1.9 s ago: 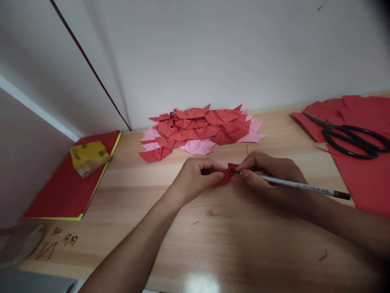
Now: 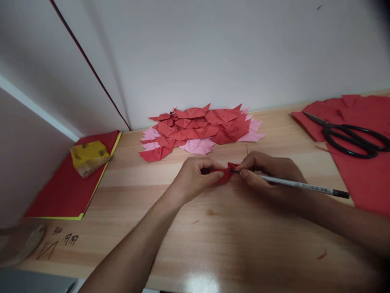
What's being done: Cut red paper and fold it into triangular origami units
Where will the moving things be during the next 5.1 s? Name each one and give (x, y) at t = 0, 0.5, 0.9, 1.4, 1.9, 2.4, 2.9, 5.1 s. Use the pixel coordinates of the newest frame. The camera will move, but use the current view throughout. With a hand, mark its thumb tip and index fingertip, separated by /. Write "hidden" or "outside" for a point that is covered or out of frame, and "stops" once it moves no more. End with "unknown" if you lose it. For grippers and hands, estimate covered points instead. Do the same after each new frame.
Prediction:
left hand: (226, 175)/(230, 173) (227, 175)/(231, 173) (226, 175)/(230, 174) (226, 175)/(230, 173) (224, 173)/(228, 172) (226, 174)/(229, 172) (226, 175)/(230, 173) (222, 173)/(222, 166)

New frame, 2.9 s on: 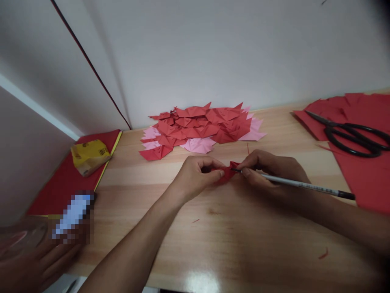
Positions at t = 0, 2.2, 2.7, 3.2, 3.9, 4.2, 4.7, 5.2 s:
white pen with black ends: (295, 183) hidden (265, 188) (289, 181) (304, 180) (303, 189) (301, 189) (300, 188)
left hand: (227, 174)/(230, 172) (223, 172)/(223, 165) (233, 182)/(231, 166) (230, 174)/(228, 163) (235, 172)/(228, 165) (235, 173)/(229, 168) stops

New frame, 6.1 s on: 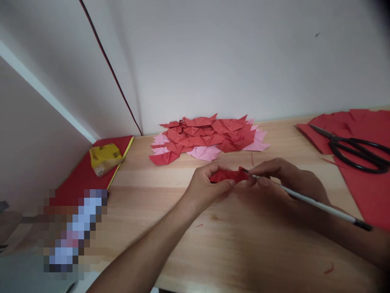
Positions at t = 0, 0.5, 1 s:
small red origami piece: (230, 175) (231, 176) (223, 153)
white pen with black ends: (303, 198) (288, 188) (285, 182)
left hand: (238, 182)/(233, 176) (236, 183)/(237, 175) (204, 159)/(207, 153)
right hand: (258, 177)/(251, 174) (250, 169)/(250, 167) (252, 165)/(252, 163)

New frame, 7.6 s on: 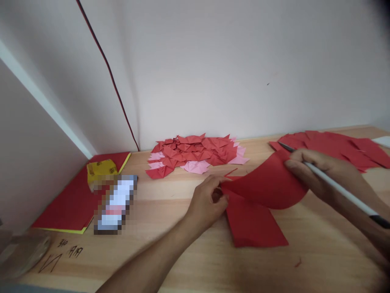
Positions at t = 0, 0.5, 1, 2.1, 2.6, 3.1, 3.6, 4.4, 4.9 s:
white pen with black ends: (332, 183) (315, 174) (305, 169) (249, 161) stops
red paper sheet: (269, 182) (281, 182) (288, 181) (278, 178) stops
red paper sheet: (255, 224) (250, 222) (239, 215) (239, 211) (239, 211) (225, 193) (219, 189) (227, 192) (212, 205)
left hand: (224, 199)/(234, 183) (228, 192)/(224, 183) (220, 185)/(219, 181) (219, 185)/(219, 182) (218, 185)/(219, 183) (204, 174)/(205, 170) (202, 172)/(200, 165) (216, 184)/(219, 183) (202, 221)/(210, 211)

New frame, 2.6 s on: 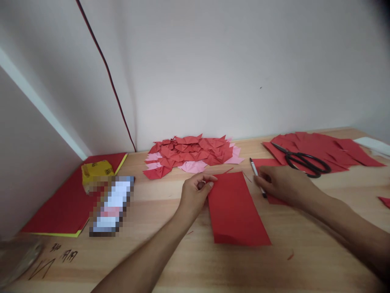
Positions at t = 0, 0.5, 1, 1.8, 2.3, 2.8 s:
red paper sheet: (236, 208) (222, 191) (217, 187) (224, 190) (210, 204) (213, 199)
left hand: (215, 184)/(216, 182) (202, 173)/(203, 170) (200, 171)/(198, 165) (213, 183)/(216, 181) (200, 220)/(207, 209) (207, 209)/(212, 186)
right hand: (256, 177)/(269, 184) (240, 186)/(237, 178) (238, 202)/(227, 206) (253, 174)/(250, 174) (240, 206)/(230, 211) (234, 195)/(234, 199)

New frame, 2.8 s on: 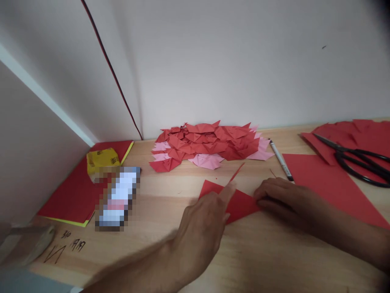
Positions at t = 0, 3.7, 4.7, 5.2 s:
left hand: (224, 216)/(233, 190) (218, 219)/(232, 208) (214, 225)/(228, 210) (216, 221)/(225, 209)
right hand: (259, 201)/(258, 205) (261, 231)/(238, 217) (262, 249)/(249, 217) (261, 251)/(246, 215)

